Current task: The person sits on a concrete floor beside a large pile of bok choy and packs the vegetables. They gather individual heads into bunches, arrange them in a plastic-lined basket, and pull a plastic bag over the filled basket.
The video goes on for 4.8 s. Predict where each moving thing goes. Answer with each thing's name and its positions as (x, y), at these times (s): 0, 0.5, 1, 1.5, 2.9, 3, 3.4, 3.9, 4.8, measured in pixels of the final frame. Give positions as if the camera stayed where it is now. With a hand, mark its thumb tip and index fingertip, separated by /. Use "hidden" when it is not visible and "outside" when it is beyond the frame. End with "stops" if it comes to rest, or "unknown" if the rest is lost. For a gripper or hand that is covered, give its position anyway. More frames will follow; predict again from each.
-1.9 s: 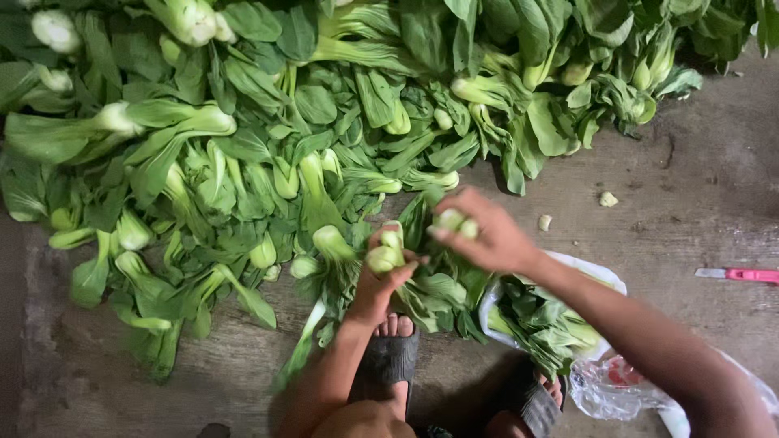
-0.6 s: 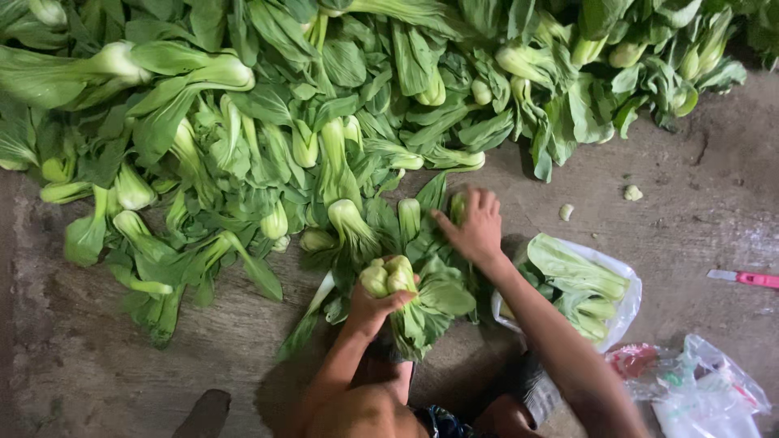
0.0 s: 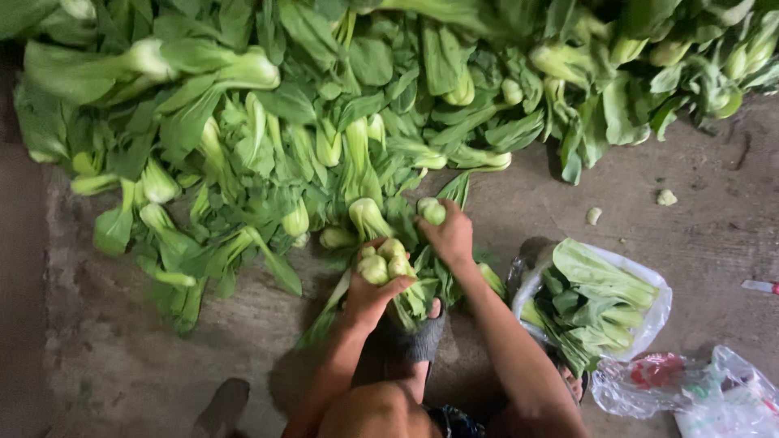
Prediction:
bunch of bok choy: (389, 273) (396, 260) (421, 261) (399, 255) (592, 339) (593, 344) (600, 334) (595, 342) (584, 341)
white plastic bag with rolled rim: (592, 302) (592, 302) (592, 302) (592, 302) (592, 302) (592, 302) (602, 320) (609, 329) (609, 327)
left hand: (411, 280)/(389, 243) (429, 276)/(395, 230) (442, 291)/(427, 248) (420, 276)/(389, 245) (542, 318)/(539, 310) (544, 316)/(541, 310) (551, 339)/(551, 325) (573, 356)/(562, 340) (588, 291)/(587, 280)
right hand: (414, 219)/(439, 199) (443, 246)/(460, 201) (460, 265)/(449, 221) (439, 257)/(434, 225) (572, 361)/(595, 306) (580, 363)/(603, 310) (582, 353)/(610, 297) (575, 361)/(601, 309) (571, 362)/(574, 321)

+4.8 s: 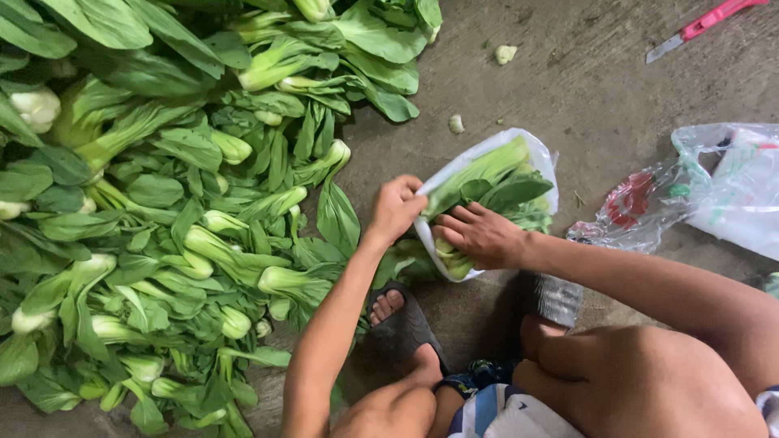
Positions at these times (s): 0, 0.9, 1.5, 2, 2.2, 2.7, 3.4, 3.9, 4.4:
bunch of bok choy: (481, 229) (446, 216) (438, 243) stops
bunch of bok choy: (290, 285) (290, 285) (290, 285) (280, 284) (277, 323) (269, 315) hidden hidden hidden
white plastic bag with rolled rim: (487, 203) (444, 207) stops
loose bok choy leaf: hidden (318, 330) (354, 335) (352, 345) stops
left hand: (430, 197)/(428, 186) (350, 304)/(338, 289) (307, 386)/(299, 365) (263, 283)/(250, 286) (255, 339)/(248, 327) (244, 313)/(249, 309) (232, 289)/(227, 287) unknown
right hand: (469, 259)/(438, 229) (442, 262)/(403, 218) (369, 255)/(366, 243) (299, 303)/(290, 300) (268, 277)/(260, 261) (131, 278)/(128, 265) (228, 305)/(204, 271) (262, 343)/(213, 318) (252, 323)/(234, 314)

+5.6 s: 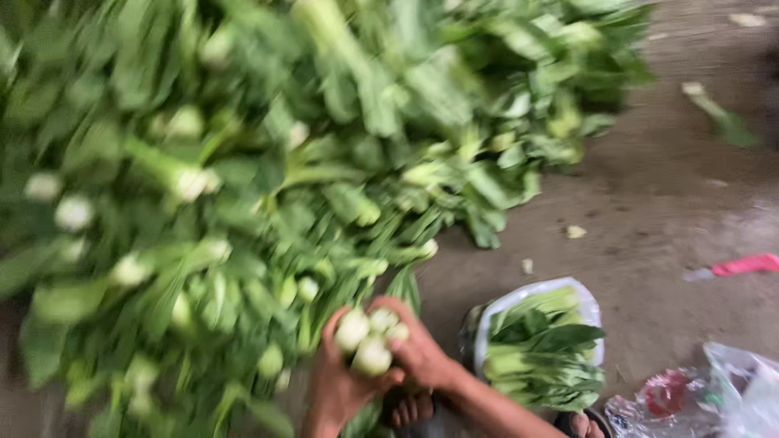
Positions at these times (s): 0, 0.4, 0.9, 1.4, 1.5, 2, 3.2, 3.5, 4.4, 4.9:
bunch of bok choy: (370, 339) (358, 337) (360, 339) (526, 323) (547, 322) (543, 331) (543, 340) (547, 332) (529, 331) (529, 331)
white plastic bag with rolled rim: (538, 343) (538, 343) (538, 343) (538, 343) (541, 342) (543, 344) (536, 348) (537, 346) (521, 353) (517, 361)
left hand: (395, 373)/(340, 312) (378, 367)/(355, 328) (324, 397)/(345, 326) (455, 304)/(457, 301) (481, 307)/(482, 310) (495, 309)/(491, 313) (492, 322)/(484, 323) (497, 341)/(481, 325) (503, 410)/(492, 403) (570, 437)/(589, 421)
right hand: (390, 342)/(375, 305) (367, 337)/(364, 299) (363, 387)/(361, 309) (546, 364)/(527, 298) (541, 366)/(523, 295) (531, 354)/(510, 311) (513, 367)/(504, 335) (520, 364)/(511, 332) (594, 377)/(578, 378) (595, 390)/(579, 393)

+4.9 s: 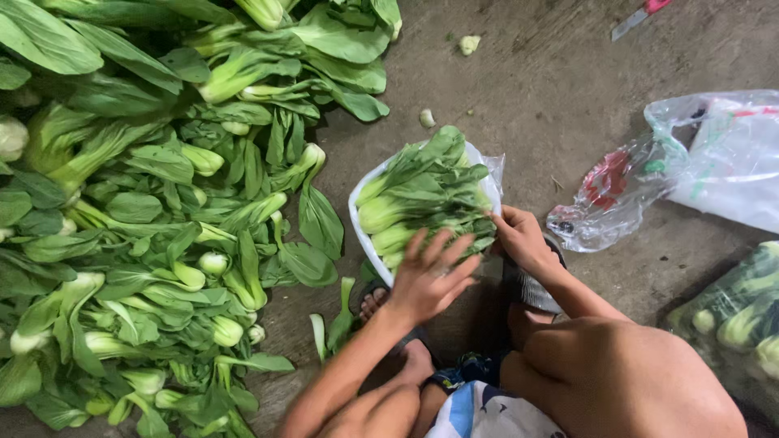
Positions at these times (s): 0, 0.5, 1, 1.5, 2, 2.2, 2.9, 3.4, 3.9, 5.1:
bunch of bok choy: hidden hidden hidden hidden hidden hidden (171, 317) (175, 366) (115, 413) (197, 306)
white plastic bag with rolled rim: (425, 213) (430, 210) (443, 208) (453, 202) (455, 175) (443, 170) (419, 181) stops
left hand: (460, 274)/(467, 256) (458, 242)/(468, 222) (469, 143)/(475, 126) (475, 128)/(481, 124) (488, 115)/(490, 96) (386, 173)/(374, 156) (184, 305)/(161, 330) (190, 370)/(174, 377) (102, 428)/(102, 385) (82, 302)/(60, 313)
right hand: (491, 212)/(481, 220) (503, 214)/(516, 216) (508, 202)/(513, 197) (520, 197)/(529, 185) (521, 188)/(529, 178) (510, 185)/(514, 174) (237, 231)/(237, 213) (136, 311)/(154, 280) (108, 321)/(96, 292) (173, 303)/(177, 250)

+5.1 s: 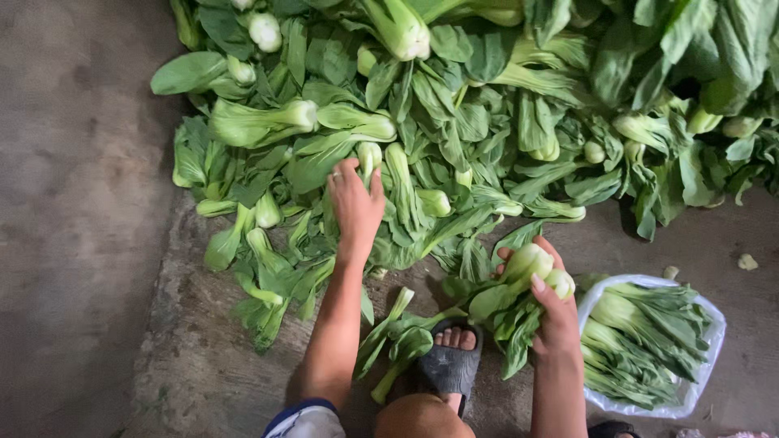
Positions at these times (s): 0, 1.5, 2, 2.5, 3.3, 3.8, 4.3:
bunch of bok choy: (521, 292) (531, 301) (512, 295) (557, 311) (587, 329) (503, 322) (491, 325)
left hand: (380, 173)/(359, 164) (529, 326)/(511, 269) (493, 308)/(492, 266) (455, 229)/(442, 186) (444, 315)/(423, 281) (457, 327)/(451, 287) (457, 327)/(461, 274)
right hand: (535, 281)/(535, 237) (519, 338)/(536, 271) (492, 331)/(508, 266) (567, 331)/(569, 269) (600, 352)/(607, 285) (526, 363)/(519, 295) (514, 336)/(493, 282)

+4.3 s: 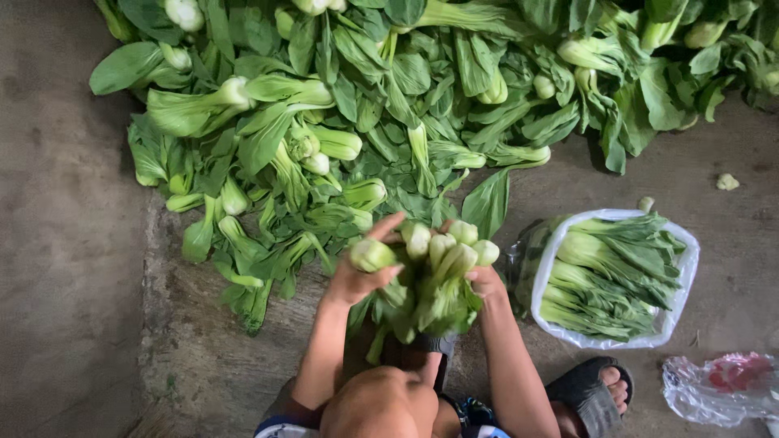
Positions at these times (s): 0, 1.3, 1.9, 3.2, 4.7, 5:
bunch of bok choy: (436, 268) (433, 270) (452, 255) (455, 259) (714, 335) (679, 351)
white plastic bag with rolled rim: (612, 279) (612, 279) (612, 279) (612, 279) (612, 279) (610, 298)
left hand: (398, 273)/(401, 222) (420, 288)/(410, 232) (450, 295)/(416, 219) (445, 304)/(445, 220) (690, 378)/(739, 288) (672, 384)/(704, 307)
right hand: (457, 275)/(440, 228) (460, 282)/(448, 227) (450, 287)/(472, 219) (464, 307)/(485, 230) outside/(746, 339) (689, 353)/(670, 352)

